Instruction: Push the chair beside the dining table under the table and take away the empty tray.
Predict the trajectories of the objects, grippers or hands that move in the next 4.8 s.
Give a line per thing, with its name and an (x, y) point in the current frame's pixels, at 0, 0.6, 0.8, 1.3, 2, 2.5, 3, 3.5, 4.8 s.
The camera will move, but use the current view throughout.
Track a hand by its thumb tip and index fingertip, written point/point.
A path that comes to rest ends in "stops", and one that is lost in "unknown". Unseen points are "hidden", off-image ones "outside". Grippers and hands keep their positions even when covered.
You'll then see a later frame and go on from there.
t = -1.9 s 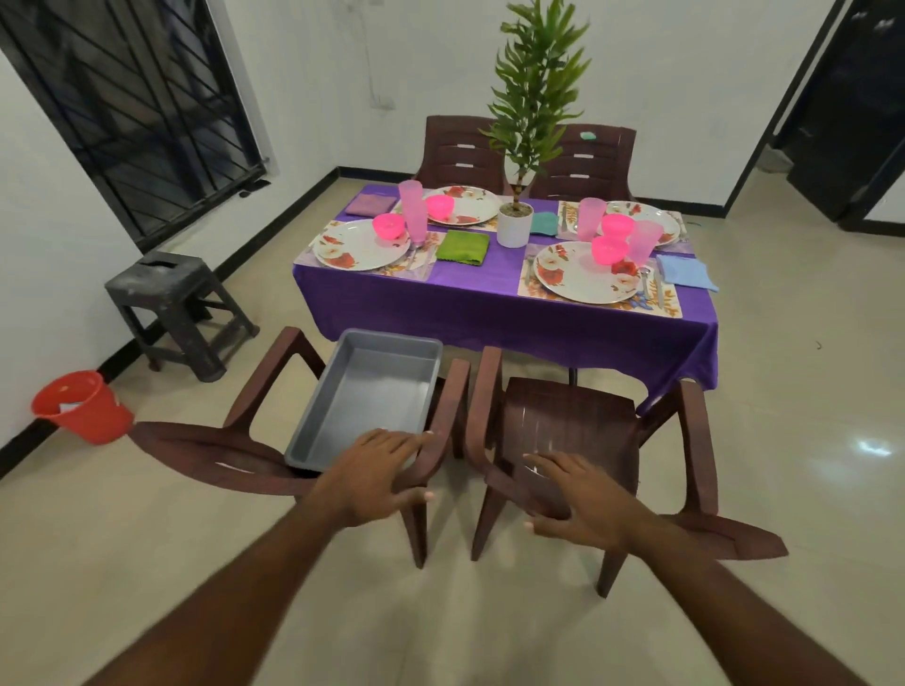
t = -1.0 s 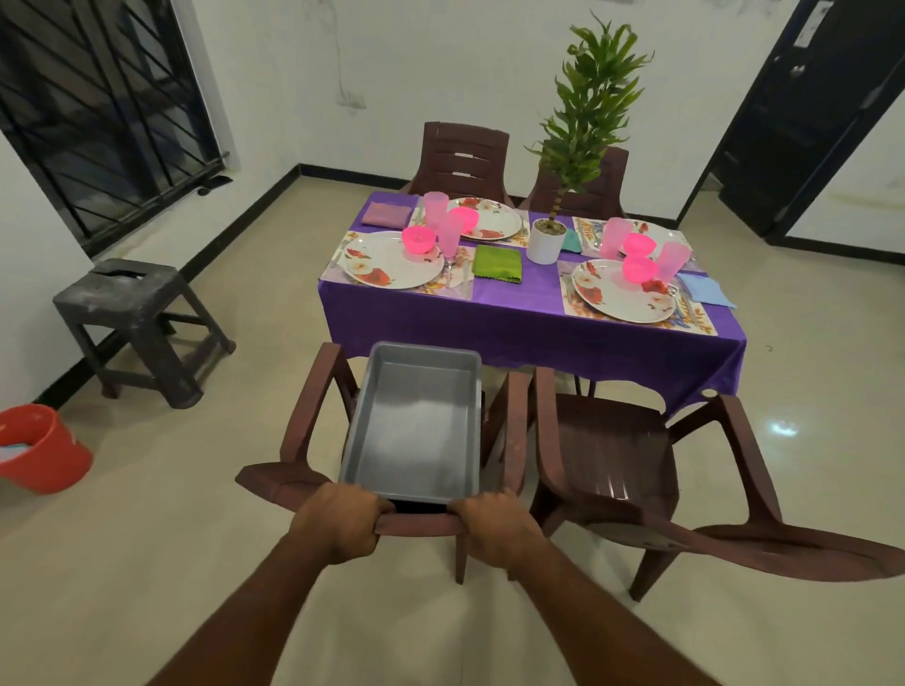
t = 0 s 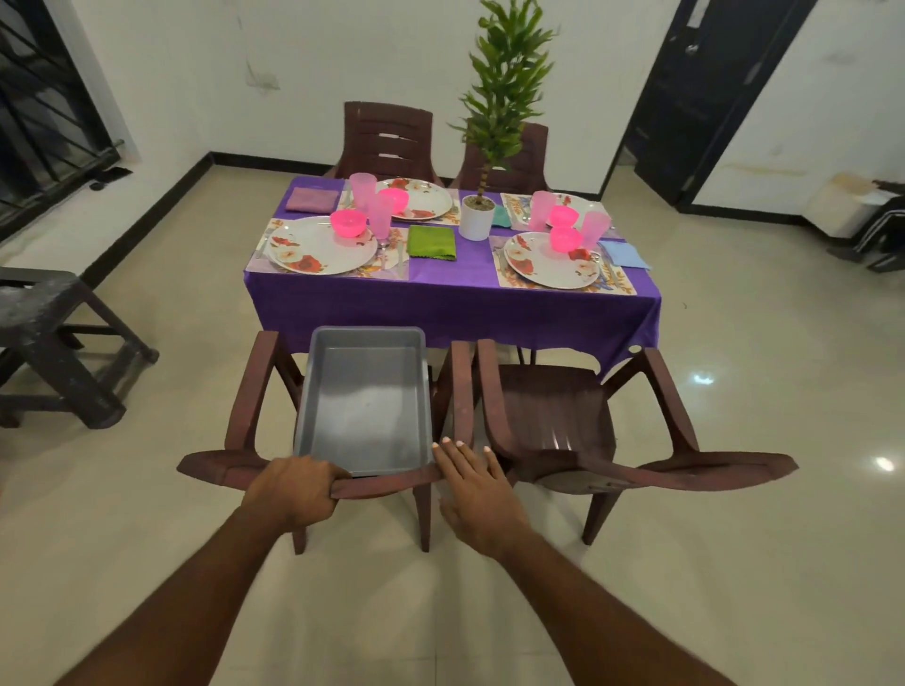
brown plastic armchair with green label: (346, 464) (377, 402) stops
brown plastic armchair with small sticker: (506, 161) (506, 161) (506, 161) (506, 161) (506, 161) (506, 161) (506, 161) (506, 161) (507, 190)
left hand: (337, 492)/(350, 483) (652, 468)/(631, 424) (766, 455)/(726, 415) (857, 392)/(829, 366) (792, 288)/(772, 274) (754, 226)/(732, 219) (682, 168)/(659, 167) (616, 137)/(598, 140) (522, 114)/(519, 130)
right hand: (440, 497)/(439, 443) (685, 452)/(686, 418) (797, 448)/(793, 417) (874, 394)/(871, 371) (813, 291)/(805, 280) (771, 211)/(759, 203) (690, 163)/(680, 158) (617, 135)/(604, 131) (494, 124)/(497, 134)

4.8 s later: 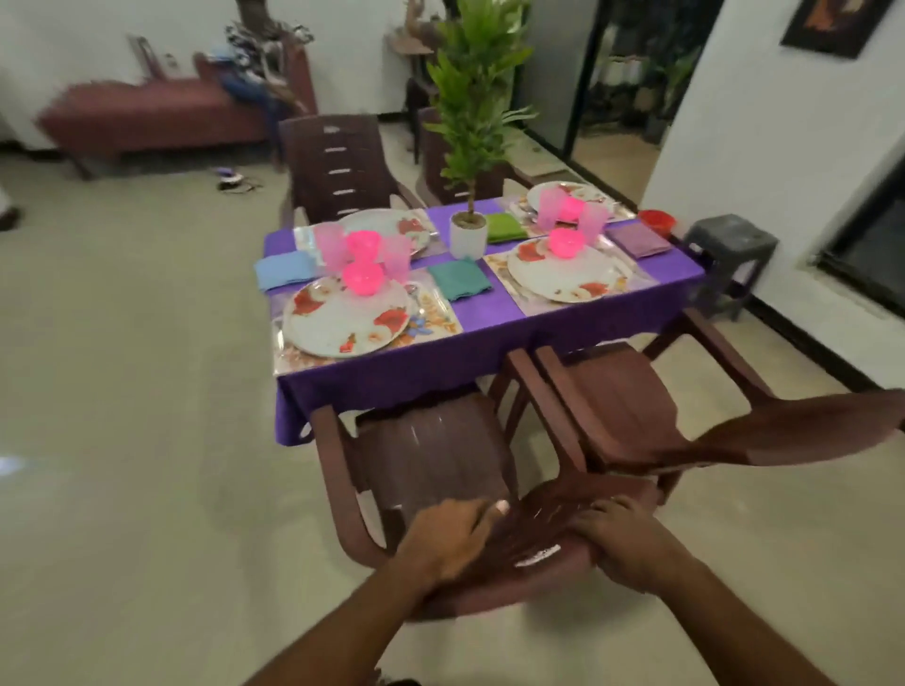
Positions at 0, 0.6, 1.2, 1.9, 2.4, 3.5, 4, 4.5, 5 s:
brown plastic armchair with small sticker: (467, 488) (458, 497) (440, 512) stops
brown plastic armchair: (658, 417) (658, 417) (658, 417) (660, 421) (663, 422) (661, 436) (651, 431) (621, 415) (621, 415)
left hand: (509, 505)/(498, 509) (537, 599)/(531, 568) (581, 647)/(541, 585) (816, 468)/(766, 433) (773, 464)/(754, 454) (808, 494)/(803, 467) (818, 492)/(808, 467) outside/(825, 432) outside
right hand: (598, 557)/(564, 528) (601, 559)/(579, 544) (647, 560)/(618, 514) (858, 464)/(817, 450) (868, 437)/(828, 442) (903, 460)/(891, 458) outside/(896, 457) outside/(865, 443) outside

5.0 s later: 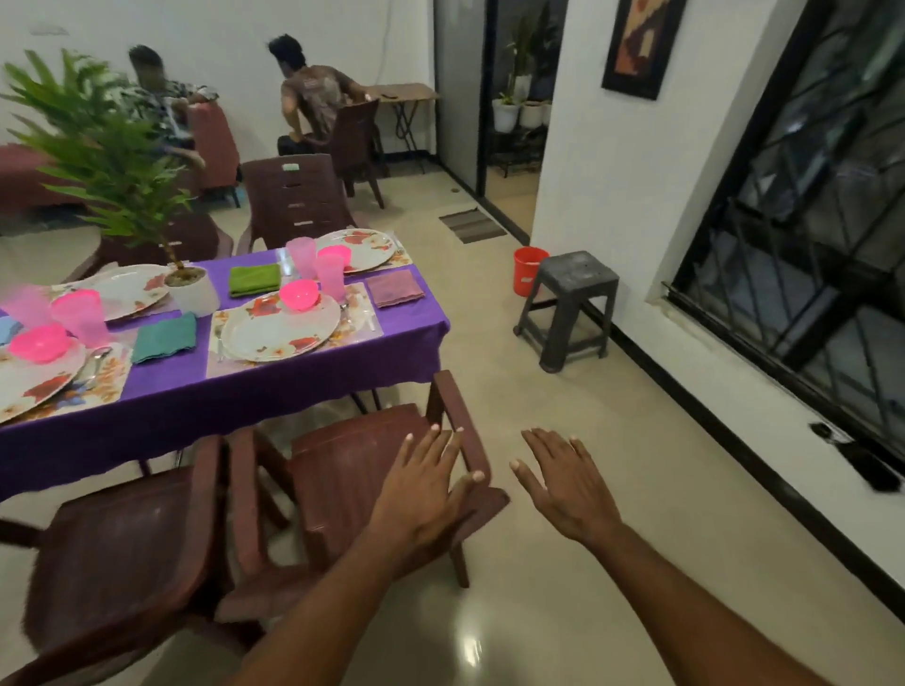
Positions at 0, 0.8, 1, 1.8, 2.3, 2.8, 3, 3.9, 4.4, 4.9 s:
gray plastic tray: hidden hidden hidden (332, 248) (332, 248) (332, 248) (326, 247) (327, 261) (315, 213) (301, 163)
left hand: (479, 468)/(463, 426) (566, 313)/(541, 299) (545, 256)/(517, 247) (448, 169)/(421, 179) (378, 165)/(356, 179) (320, 216)/(308, 232) (311, 247)/(311, 269) (324, 282)/(326, 292) (312, 246)/(315, 257) (281, 192)/(279, 205)
right hand: (519, 461)/(527, 429) (594, 295)/(590, 280) (570, 241)/(560, 235) (455, 166)/(445, 166) (390, 161)/(378, 168) (323, 199)/(316, 205) (317, 226)/(312, 230) (316, 231)/(312, 234) (306, 179)/(302, 180) (302, 142)/(294, 139)

